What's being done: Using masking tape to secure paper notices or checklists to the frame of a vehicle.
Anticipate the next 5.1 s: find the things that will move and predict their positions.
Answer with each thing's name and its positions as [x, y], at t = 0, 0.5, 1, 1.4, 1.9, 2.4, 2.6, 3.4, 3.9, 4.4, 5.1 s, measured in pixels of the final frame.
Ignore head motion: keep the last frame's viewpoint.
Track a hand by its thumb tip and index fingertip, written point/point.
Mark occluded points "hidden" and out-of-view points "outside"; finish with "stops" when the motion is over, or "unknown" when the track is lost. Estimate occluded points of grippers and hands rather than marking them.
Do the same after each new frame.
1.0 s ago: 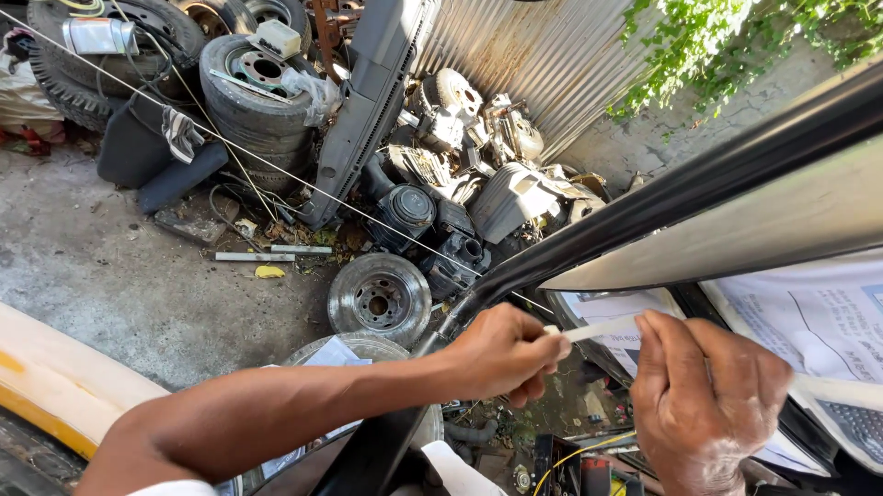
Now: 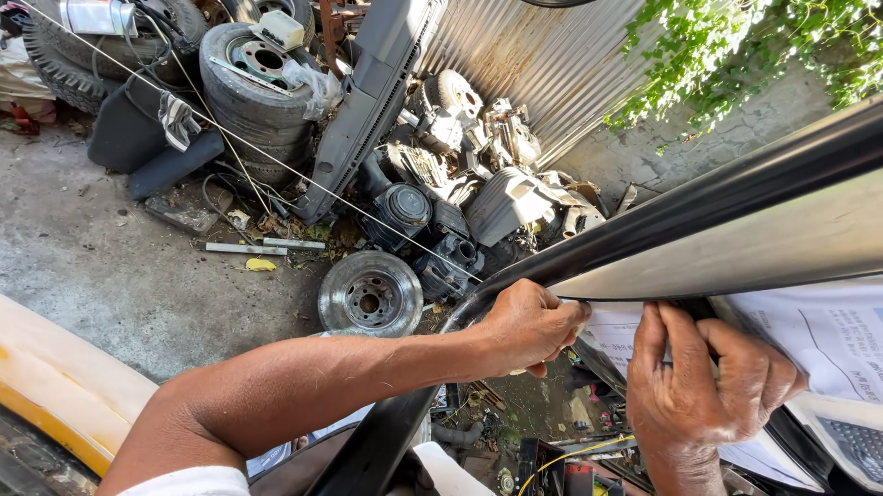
roll of masking tape: hidden hidden hidden hidden hidden hidden hidden [519, 351] [528, 338] [520, 321] [539, 295]
left hand: [590, 307]/[563, 348] [590, 300]/[574, 352] [590, 301]/[580, 349] [593, 300]/[578, 350] [590, 315]/[584, 348] [574, 319]/[560, 347] [569, 343]/[547, 364] [560, 346]/[553, 354] [550, 370]/[541, 362] [545, 356]/[533, 337] [545, 325]/[542, 302]
right hand: [655, 318]/[662, 316] [663, 317]/[677, 317] [689, 324]/[695, 325] [662, 319]/[685, 307] [599, 310]/[703, 303] [596, 308]/[701, 298] [597, 305]/[703, 298] [585, 311]/[698, 297] [593, 309]/[696, 298] [583, 291]/[684, 294] [663, 302]/[705, 288]

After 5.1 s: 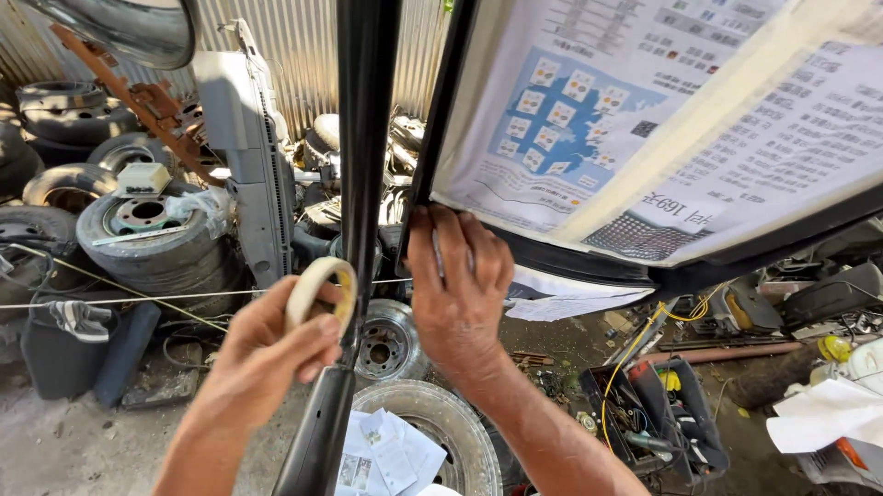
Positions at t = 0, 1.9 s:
left hand: [334, 319]/[338, 299] [279, 274]/[260, 268]

